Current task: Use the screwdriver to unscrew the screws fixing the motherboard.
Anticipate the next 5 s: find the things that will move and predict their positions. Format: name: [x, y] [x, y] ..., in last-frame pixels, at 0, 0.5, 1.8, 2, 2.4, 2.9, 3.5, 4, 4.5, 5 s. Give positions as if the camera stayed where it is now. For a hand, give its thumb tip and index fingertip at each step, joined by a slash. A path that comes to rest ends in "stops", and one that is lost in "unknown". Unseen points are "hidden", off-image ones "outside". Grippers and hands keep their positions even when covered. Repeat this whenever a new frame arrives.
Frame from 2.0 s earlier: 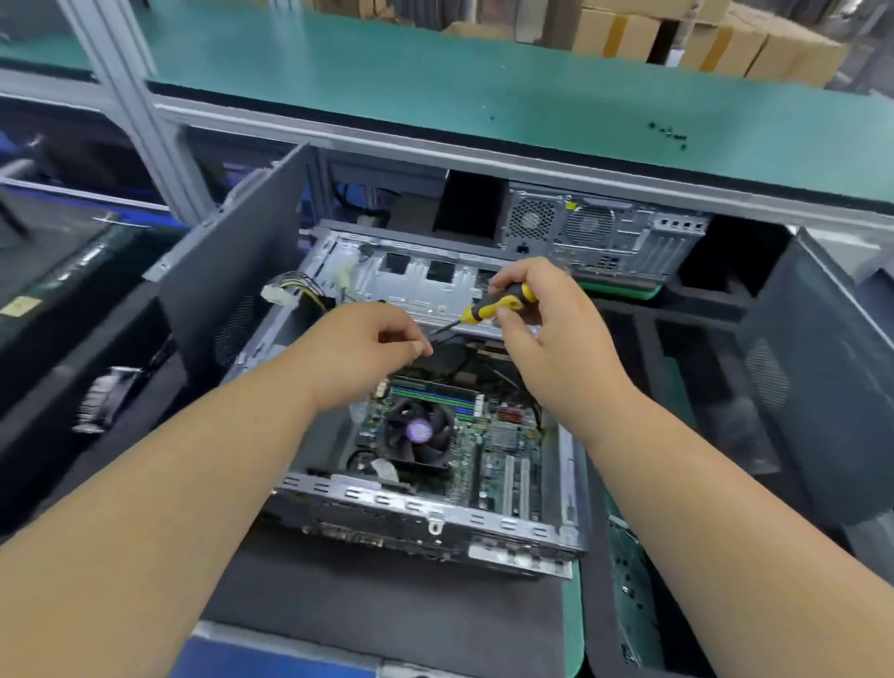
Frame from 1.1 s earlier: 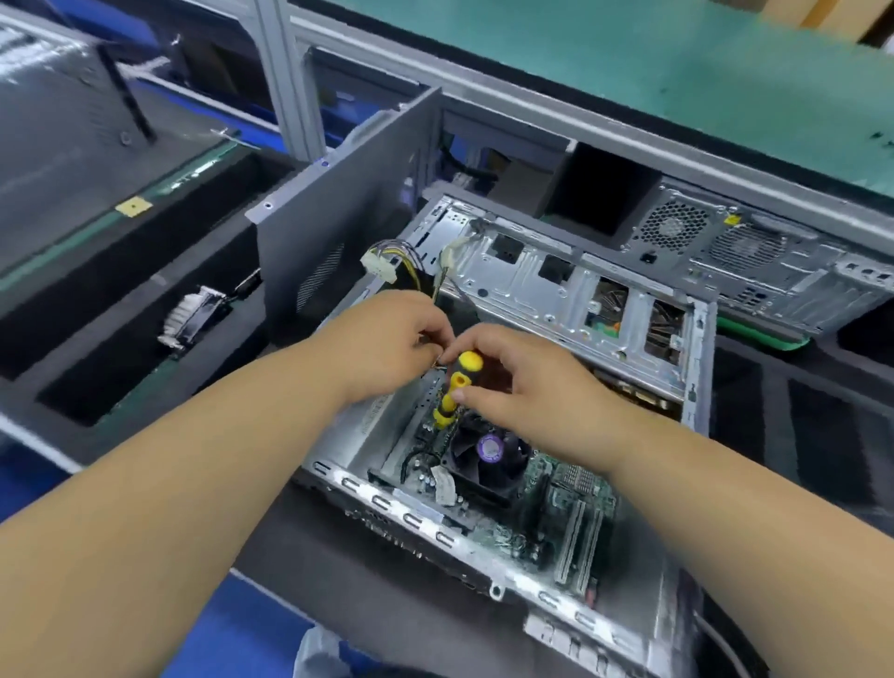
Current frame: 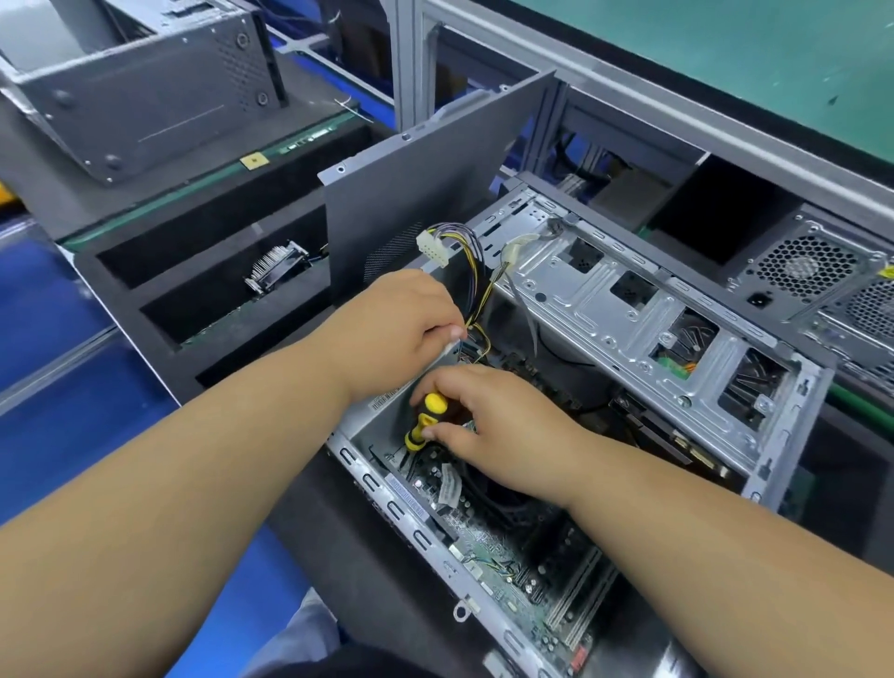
right hand: [423, 431]/[411, 400] [422, 439]/[405, 412] [417, 446]/[405, 425] [399, 451]/[402, 426] [413, 441]/[409, 422] [412, 436]/[405, 417] [422, 436]/[410, 422] [422, 430]/[411, 408] [418, 425]/[426, 401] [416, 430]/[423, 401]

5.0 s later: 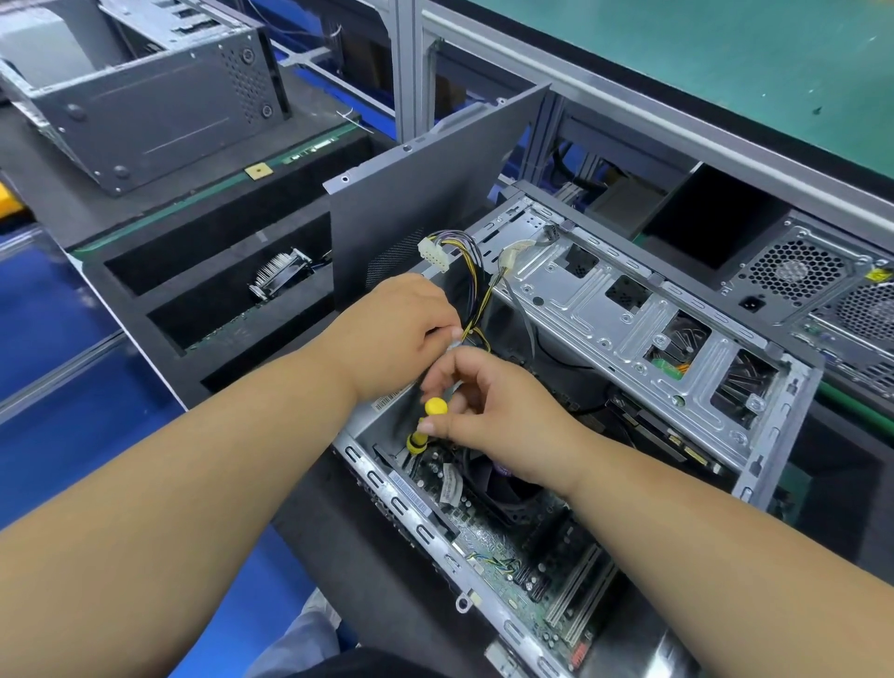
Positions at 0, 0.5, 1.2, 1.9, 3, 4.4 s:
right hand: [419, 428]/[425, 400] [423, 424]/[426, 396] [425, 427]/[430, 399] [432, 421]/[424, 399] [420, 433]/[412, 409] [407, 432]/[404, 413]

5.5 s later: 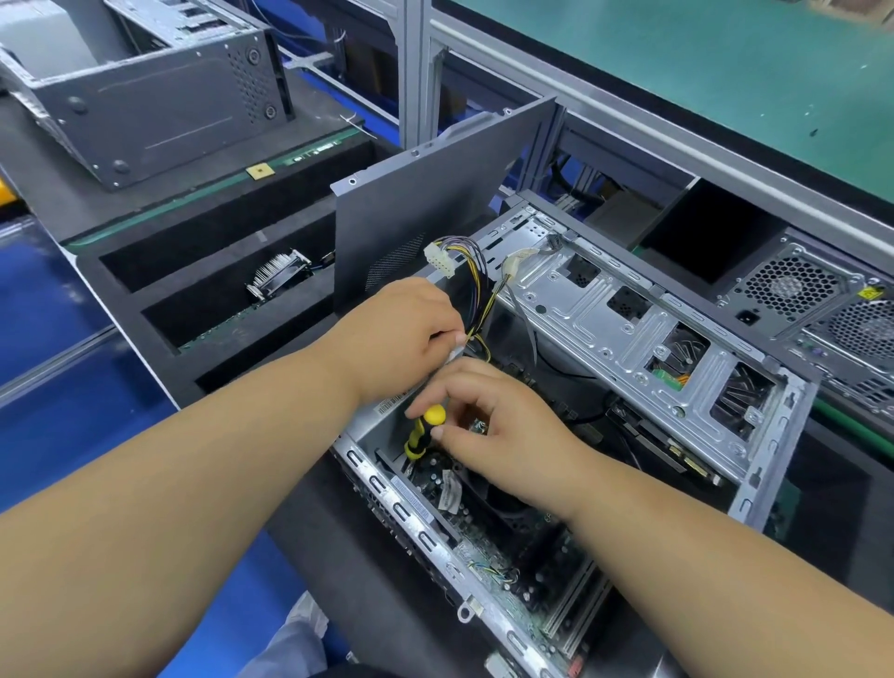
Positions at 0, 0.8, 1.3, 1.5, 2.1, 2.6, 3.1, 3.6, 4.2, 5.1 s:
yellow and black screwdriver: [420, 439] [420, 434] [424, 434] [421, 438] [426, 440] [430, 435] [422, 442] [422, 443] [491, 385] [678, 424]
left hand: [461, 334]/[456, 347] [461, 331]/[455, 344] [460, 333]/[455, 344] [460, 332]/[455, 344] [462, 333]/[455, 344] [461, 333]/[457, 343] [462, 331]/[457, 342] [461, 332]/[454, 344] [456, 309]/[470, 319] [516, 406]/[514, 400]
right hand: [429, 436]/[410, 418] [424, 431]/[420, 394] [428, 431]/[423, 396] [428, 437]/[422, 405] [427, 430]/[424, 399] [426, 432]/[414, 402] [414, 438]/[428, 408] [427, 435]/[416, 414] [502, 363]/[493, 348] [784, 417]/[781, 404]

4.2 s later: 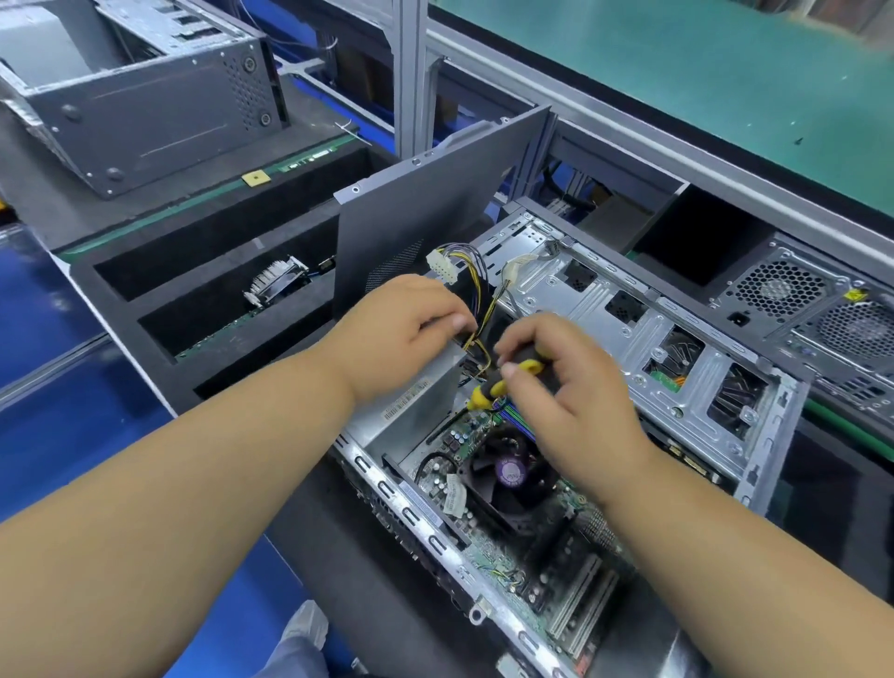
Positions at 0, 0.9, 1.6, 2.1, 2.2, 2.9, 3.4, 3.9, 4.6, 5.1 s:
yellow and black screwdriver: [496, 389] [683, 423] outside outside outside [715, 554] [597, 568] [553, 591] stops
left hand: [458, 315]/[472, 324] [521, 409]/[520, 403] outside outside outside [617, 484]/[611, 494] [581, 466]/[587, 474] [558, 459]/[571, 465] [548, 453]/[569, 465] [548, 451]/[569, 463]
right hand: [506, 368]/[497, 353] [784, 414]/[781, 402] outside outside outside [734, 535]/[741, 516] [598, 558]/[579, 523] [555, 591]/[531, 557] stops

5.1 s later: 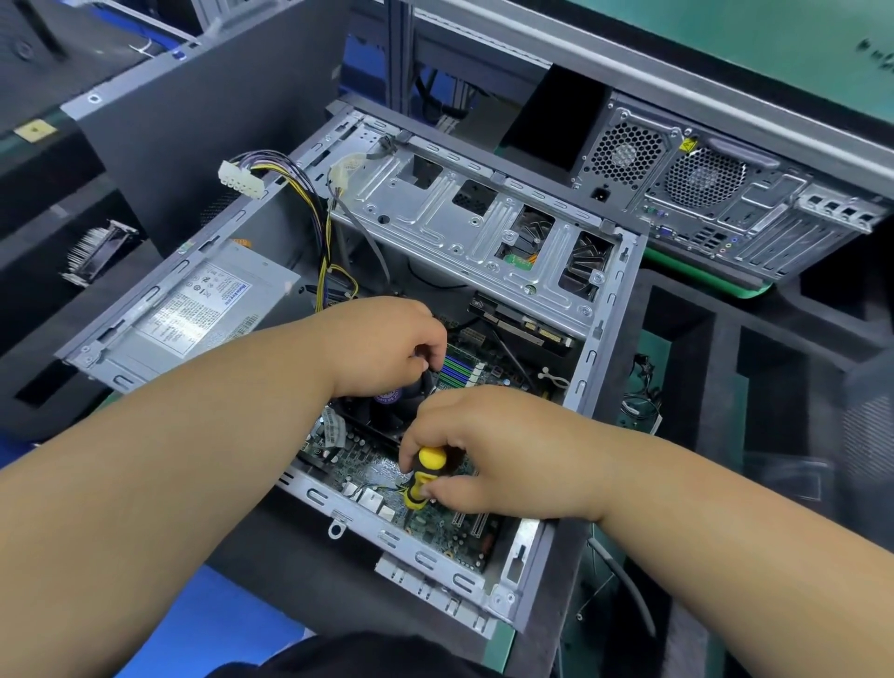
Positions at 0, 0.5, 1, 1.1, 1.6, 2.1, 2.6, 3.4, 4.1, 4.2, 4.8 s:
yellow and black screwdriver: [420, 486] [422, 488] [422, 487] [423, 488] [421, 493] [421, 506] [415, 493] [413, 486] [416, 495] stops
right hand: [422, 488]/[399, 463] [424, 489]/[400, 465] [425, 490]/[401, 466] [425, 490]/[401, 466] [434, 492]/[393, 471] [410, 501]/[378, 468] [417, 492]/[384, 478] [419, 454]/[390, 462] [411, 472]/[393, 470] [407, 479]/[394, 470] [415, 464]/[385, 470]

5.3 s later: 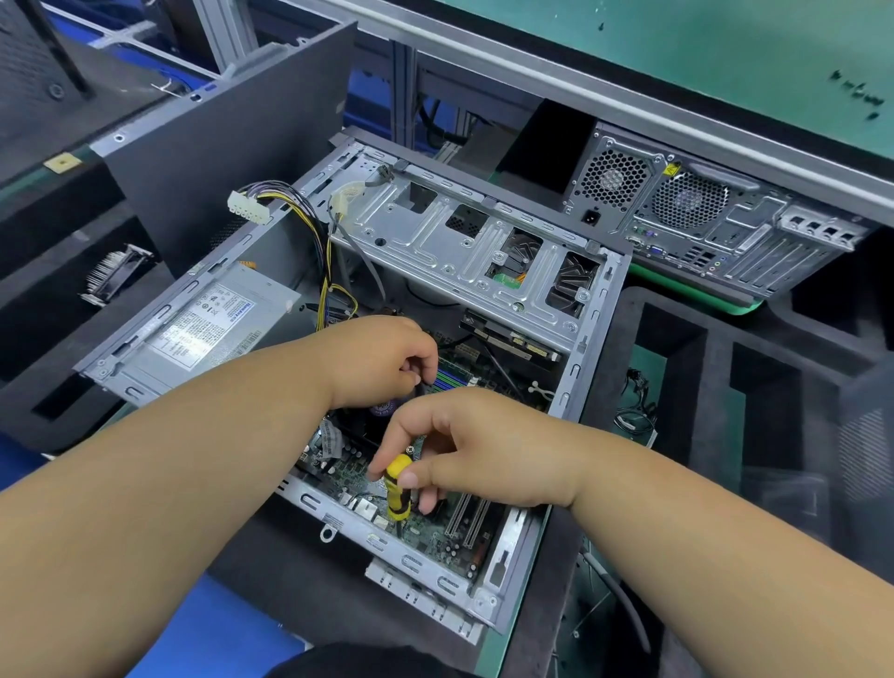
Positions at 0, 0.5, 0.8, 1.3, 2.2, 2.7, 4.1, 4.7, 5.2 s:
yellow and black screwdriver: [400, 498] [402, 497] [401, 491] [399, 509] [410, 512] stops
left hand: [409, 378]/[433, 383] [409, 378]/[431, 384] [411, 382]/[431, 387] [405, 376]/[433, 384] [393, 481]/[419, 481] [395, 504]/[428, 493] [402, 502]/[431, 488] [396, 508]/[427, 492] [402, 509]/[425, 494]
right hand: [402, 477]/[379, 471] [397, 486]/[389, 455] [402, 469]/[376, 460] [396, 511]/[387, 480] [442, 490]/[393, 496] [440, 491]/[396, 490] [442, 482]/[397, 485] [437, 489]/[402, 488] [409, 490]/[406, 471]

